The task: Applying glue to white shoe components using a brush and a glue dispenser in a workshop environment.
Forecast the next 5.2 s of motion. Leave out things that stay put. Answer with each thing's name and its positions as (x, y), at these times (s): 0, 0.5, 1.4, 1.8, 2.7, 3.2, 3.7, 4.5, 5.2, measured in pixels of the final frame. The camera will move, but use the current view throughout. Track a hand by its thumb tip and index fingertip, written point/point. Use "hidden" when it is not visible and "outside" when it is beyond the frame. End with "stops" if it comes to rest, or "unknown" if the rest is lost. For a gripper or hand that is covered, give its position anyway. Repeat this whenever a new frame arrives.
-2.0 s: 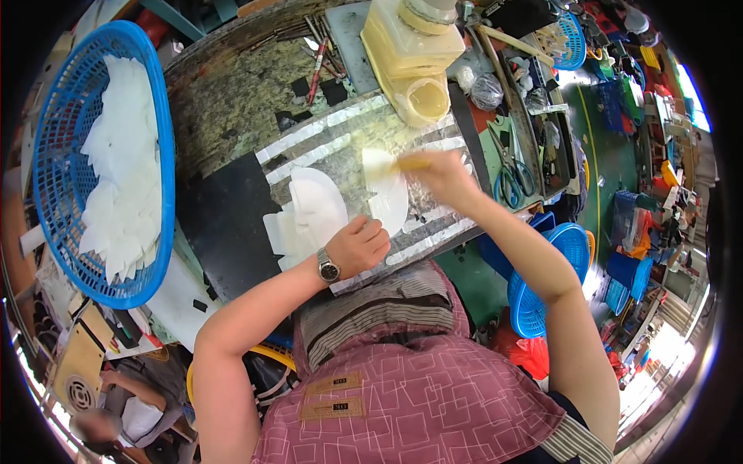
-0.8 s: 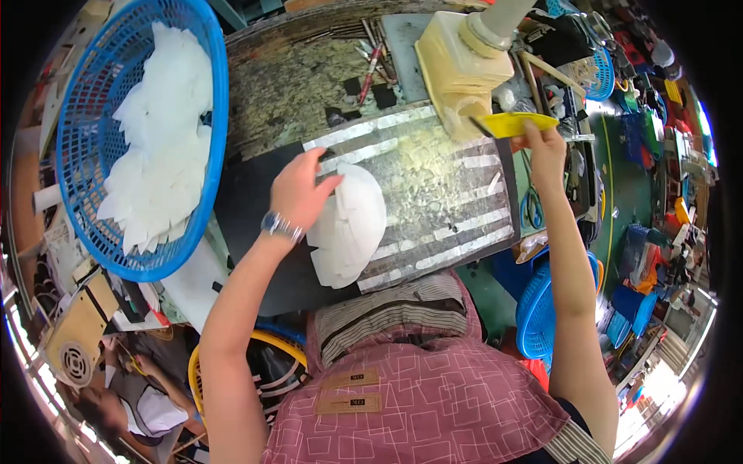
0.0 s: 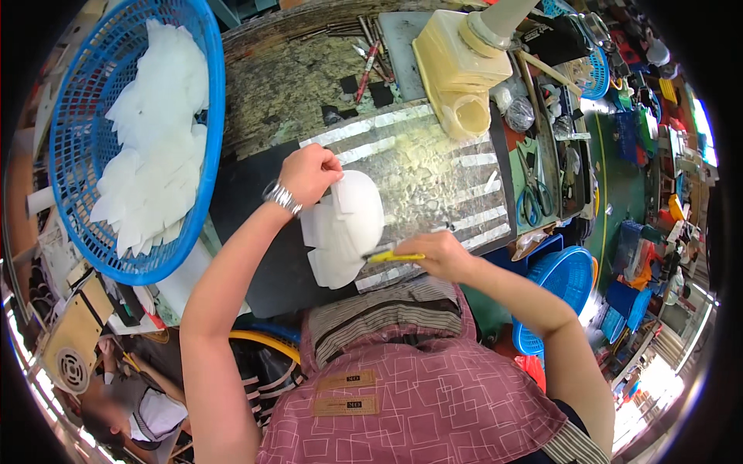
yellow glue brush: (392, 256) (473, 139) (516, 152) (491, 120) (386, 262) (472, 182) (423, 224) (451, 161) (501, 167)
white half-round shoe piece: (360, 216) (402, 181) hidden hidden hidden hidden hidden hidden hidden
white half-round shoe piece: hidden (357, 211) (357, 211) (357, 211) (353, 219) (398, 139) (412, 189) hidden hidden
left hand: (339, 173)/(334, 170) (389, 234)/(395, 227) (159, 239)/(153, 246) (309, 191)/(296, 168) (339, 181)/(330, 179) (366, 215)/(373, 207) (392, 243)/(393, 242) (207, 140)/(193, 133) (332, 186)/(324, 182)
right hand: (413, 246)/(402, 235) (474, 144)/(468, 143) (530, 153)/(522, 150) (504, 118)/(499, 118) (408, 259)/(390, 253) (479, 187)/(472, 184) (441, 204)/(431, 198) (463, 187)/(453, 169) (515, 153)/(510, 157)

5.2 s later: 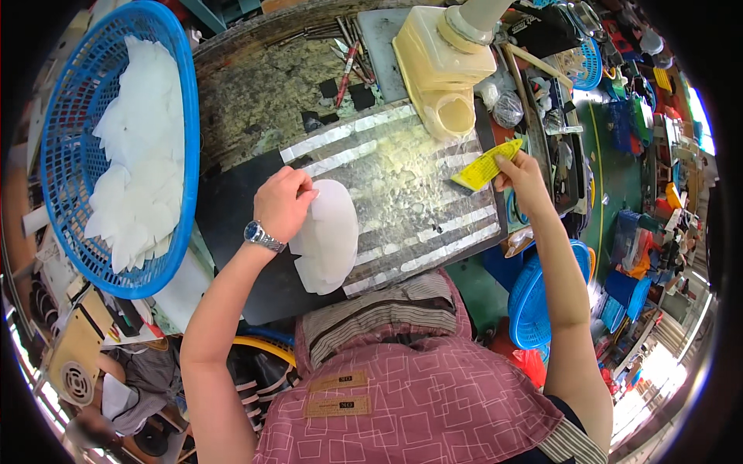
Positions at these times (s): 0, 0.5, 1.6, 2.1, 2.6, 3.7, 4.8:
yellow glue brush: (488, 165) (393, 198) (398, 196) (415, 239) (490, 151) (367, 212) (424, 226)
white half-round shoe piece: (334, 226) (375, 203) (386, 196) (381, 194) hidden hidden hidden
white half-round shoe piece: hidden hidden (331, 217) (331, 217) (331, 217) (334, 231) (376, 190)
left hand: (313, 193)/(305, 190) (348, 180)/(344, 173) (383, 247)/(388, 244) (375, 255)/(378, 250) (151, 217)/(127, 212) (314, 191)/(313, 188) (363, 247)/(366, 242)
right hand: (502, 151)/(497, 154) (409, 195)/(400, 189) (416, 180)/(409, 173) (429, 233)/(419, 224) (505, 154)/(497, 147) (384, 235)/(366, 231) (437, 217)/(429, 212)

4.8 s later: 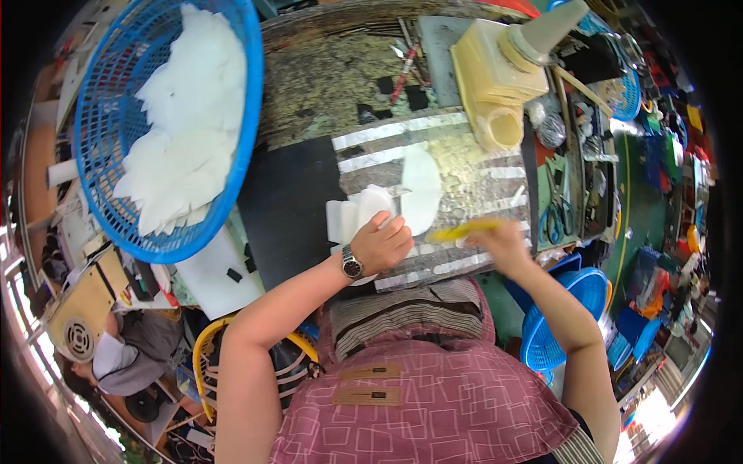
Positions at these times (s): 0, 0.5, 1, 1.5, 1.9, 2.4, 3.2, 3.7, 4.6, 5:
yellow glue brush: (462, 231) (466, 130) (534, 145) (520, 166) (422, 186) (486, 213) (439, 227) (530, 156) (391, 249) (472, 215)
white half-round shoe piece: (420, 190) (401, 200) hidden hidden hidden hidden hidden hidden hidden hidden
white half-round shoe piece: hidden hidden (374, 232) (383, 227) (404, 219) (420, 185) (411, 192) (132, 166) hidden hidden
white half-round shoe piece: hidden hidden hidden hidden hidden hidden (369, 214) (369, 214) (374, 224) (405, 174)
left hand: (401, 244)/(405, 239) (371, 238)/(376, 236) (290, 202)/(266, 173) (368, 202)/(360, 196) (381, 169)/(381, 168) (388, 192)/(389, 188) (395, 248)/(396, 245) (163, 192)/(132, 184) (365, 184)/(363, 185) (381, 201)/(381, 200)
right hand: (476, 224)/(469, 218) (479, 140)/(474, 130) (541, 146)/(537, 138) (539, 161)/(530, 160) (434, 207)/(423, 197) (497, 218)/(489, 213) (457, 228)/(446, 219) (543, 164)/(537, 155) (414, 237)/(401, 228) (484, 218)/(478, 210)

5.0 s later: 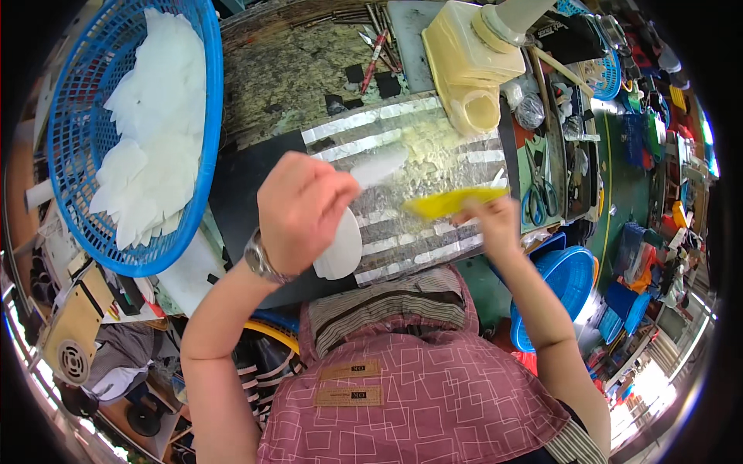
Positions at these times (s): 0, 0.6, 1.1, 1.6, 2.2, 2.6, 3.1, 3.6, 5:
yellow glue brush: (453, 202) (426, 168) (512, 157) (479, 167) (527, 117) (510, 136) (414, 147) (500, 116) (442, 191)
stack of white shoe pieces: (339, 251) (339, 251) (339, 251) (325, 246) (384, 219) (380, 211) (377, 205) stops
white half-round shoe piece: (376, 168) (397, 185) hidden hidden hidden hidden hidden hidden hidden
white half-round shoe piece: hidden hidden hidden hidden (390, 203) (392, 186) (395, 192) (417, 170) hidden
left hand: (355, 195)/(356, 194) (376, 240)/(384, 233) (158, 225)/(149, 237) (322, 217)/(311, 190) (352, 168)/(352, 161) (375, 147)/(366, 142) (363, 148)/(361, 146) (410, 213)/(412, 210) (337, 182)/(324, 159)
right hand: (466, 205)/(458, 197) (436, 173)/(426, 165) (527, 165)/(519, 159) (495, 170)/(485, 167) (531, 122)/(525, 116) (512, 137)/(504, 134) (429, 168)/(419, 158) (521, 122)/(515, 116) (460, 192)/(452, 184)

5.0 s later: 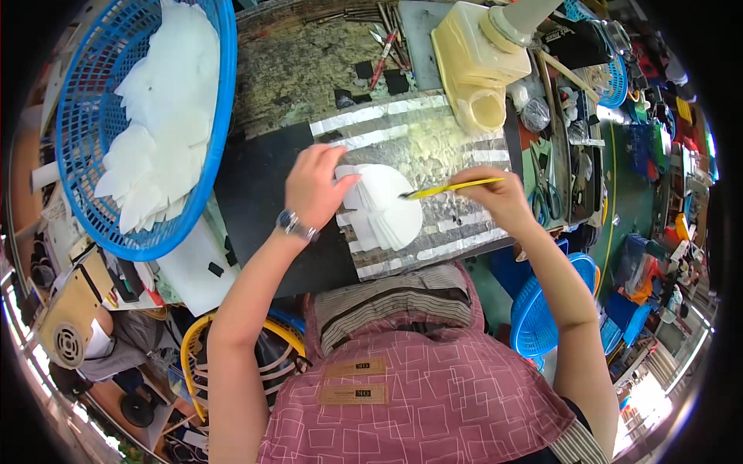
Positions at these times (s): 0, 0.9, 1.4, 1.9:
yellow glue brush: (448, 188) (421, 188) (515, 122) (450, 134)
white half-round shoe piece: (395, 203) (396, 198) (424, 175) (418, 168)
left hand: (346, 175)/(335, 151) (369, 156)/(368, 157) (406, 223)/(413, 217) (398, 227)/(404, 222)
right hand: (466, 190)/(459, 182) (436, 208)/(425, 200) (524, 125)/(518, 121) (458, 157)/(451, 149)

